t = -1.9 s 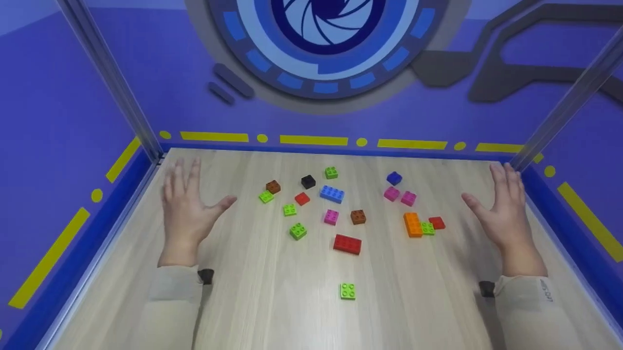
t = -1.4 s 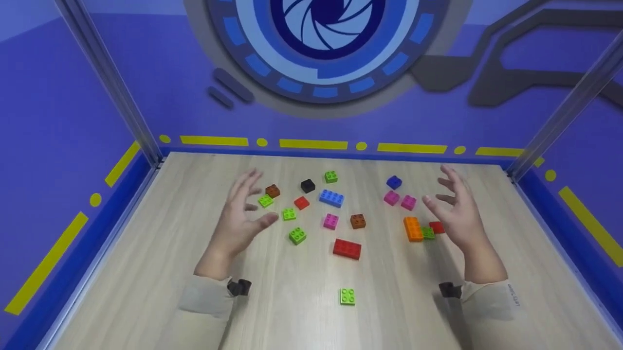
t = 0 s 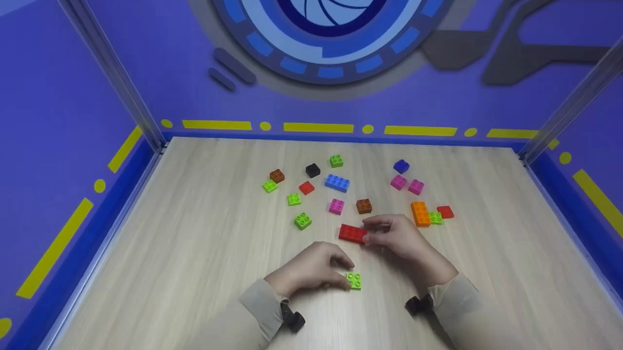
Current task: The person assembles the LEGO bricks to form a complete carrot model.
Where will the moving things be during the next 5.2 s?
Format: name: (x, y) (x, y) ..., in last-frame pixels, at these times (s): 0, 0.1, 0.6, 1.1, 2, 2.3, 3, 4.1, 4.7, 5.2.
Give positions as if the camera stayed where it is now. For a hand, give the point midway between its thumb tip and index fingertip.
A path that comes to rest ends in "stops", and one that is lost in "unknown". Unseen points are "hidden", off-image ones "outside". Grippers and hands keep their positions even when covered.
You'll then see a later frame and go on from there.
flat lime green square plate: (353, 281) (353, 279) (348, 261) (346, 246) (347, 251) (347, 252) hidden hidden hidden hidden
left hand: (355, 280) (355, 279) (350, 263) (348, 246) (346, 246) (346, 246) (350, 245) (347, 240) stops
right hand: (366, 234) (364, 235) (367, 231) (367, 230) (357, 244) (357, 246) (356, 248) (357, 244) (364, 238) (377, 226)

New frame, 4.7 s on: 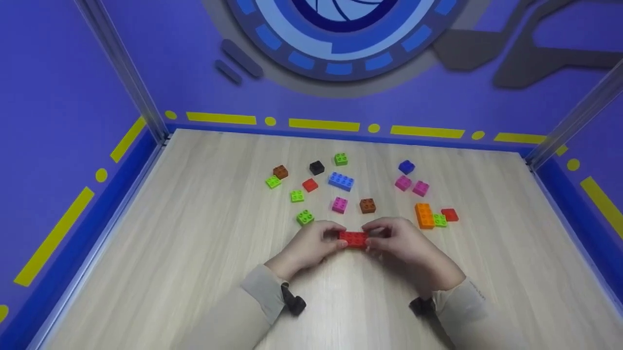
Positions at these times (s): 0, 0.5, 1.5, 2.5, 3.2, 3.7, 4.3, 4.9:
long light blue brick: (342, 181) (342, 181) (341, 180) (340, 180) (337, 206) (337, 217) (341, 231) (343, 235)
left hand: (350, 239) (350, 238) (338, 182) (337, 181) (334, 208) (335, 220) (342, 234) (350, 237)
right hand: (367, 238) (380, 226) (364, 242) stops

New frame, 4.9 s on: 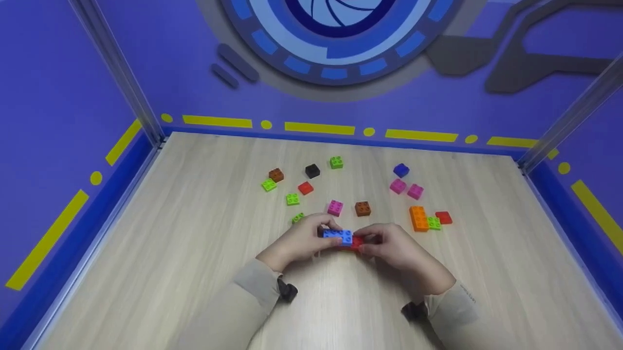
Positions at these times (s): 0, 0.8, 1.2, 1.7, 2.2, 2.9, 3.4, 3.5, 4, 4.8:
long orange brick: (419, 219) (419, 219) (419, 219) (419, 219) (418, 218) (410, 218) (382, 225) (376, 229) (365, 238) (363, 240)
right hand: (359, 245) (359, 245) (360, 245) (398, 212) (423, 217) (412, 222) (387, 229) (381, 231) (368, 241) (361, 238)

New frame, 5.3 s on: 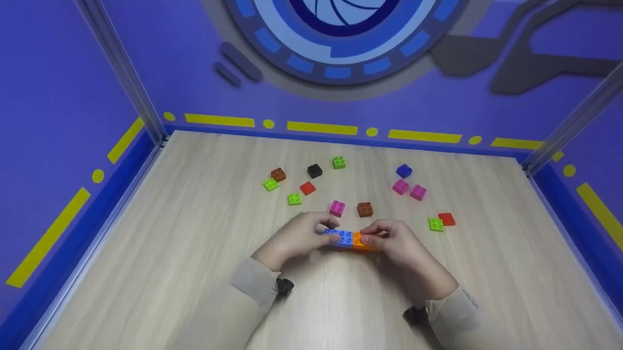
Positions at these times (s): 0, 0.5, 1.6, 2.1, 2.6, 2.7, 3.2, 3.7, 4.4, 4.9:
lime green square brick: (300, 217) (300, 217) (315, 217) (328, 226) (331, 232) stops
left hand: (342, 234) (315, 219) (320, 222) (331, 230) (336, 235) (339, 235) stops

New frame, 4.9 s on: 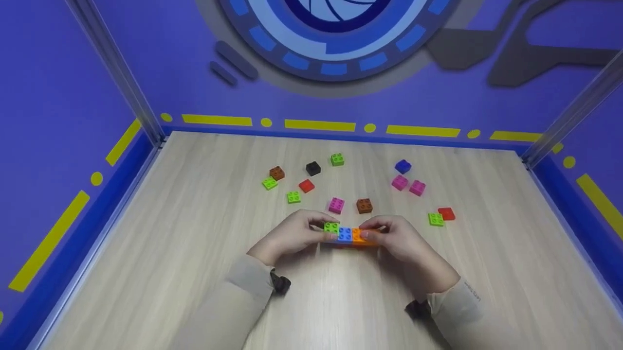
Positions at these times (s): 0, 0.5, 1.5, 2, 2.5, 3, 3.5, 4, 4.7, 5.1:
pink square brick: (418, 187) (415, 188) (411, 190) (394, 209) (380, 229) (377, 232) stops
left hand: (342, 233) (342, 232) (343, 232) (343, 231) (343, 231) (343, 231) (343, 231) (343, 231) (343, 225) (332, 203)
right hand: (362, 234) (408, 187) (413, 192) (396, 210) (382, 231) (378, 236) (376, 236) stops

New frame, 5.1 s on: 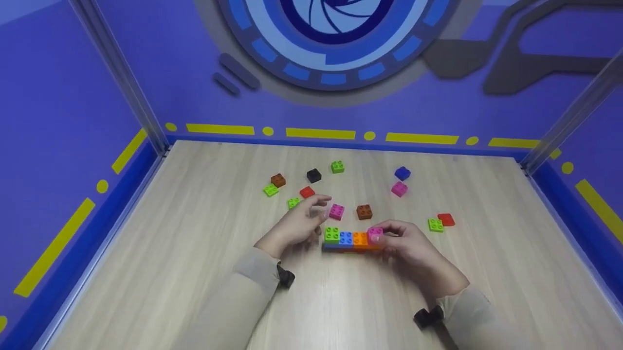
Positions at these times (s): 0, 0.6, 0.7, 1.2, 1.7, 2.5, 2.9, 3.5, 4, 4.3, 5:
pink square brick: (337, 212) (337, 213) (339, 213) (340, 216) (336, 208) (346, 224) (347, 230) stops
left hand: (333, 209) (341, 213) (340, 213) (343, 215) (339, 210) (350, 227) (352, 233) (353, 237) stops
right hand: (372, 238) (374, 239) (374, 239) (375, 239) (374, 238) (374, 238) (374, 238) (375, 238) (374, 238) (374, 238) (396, 197)

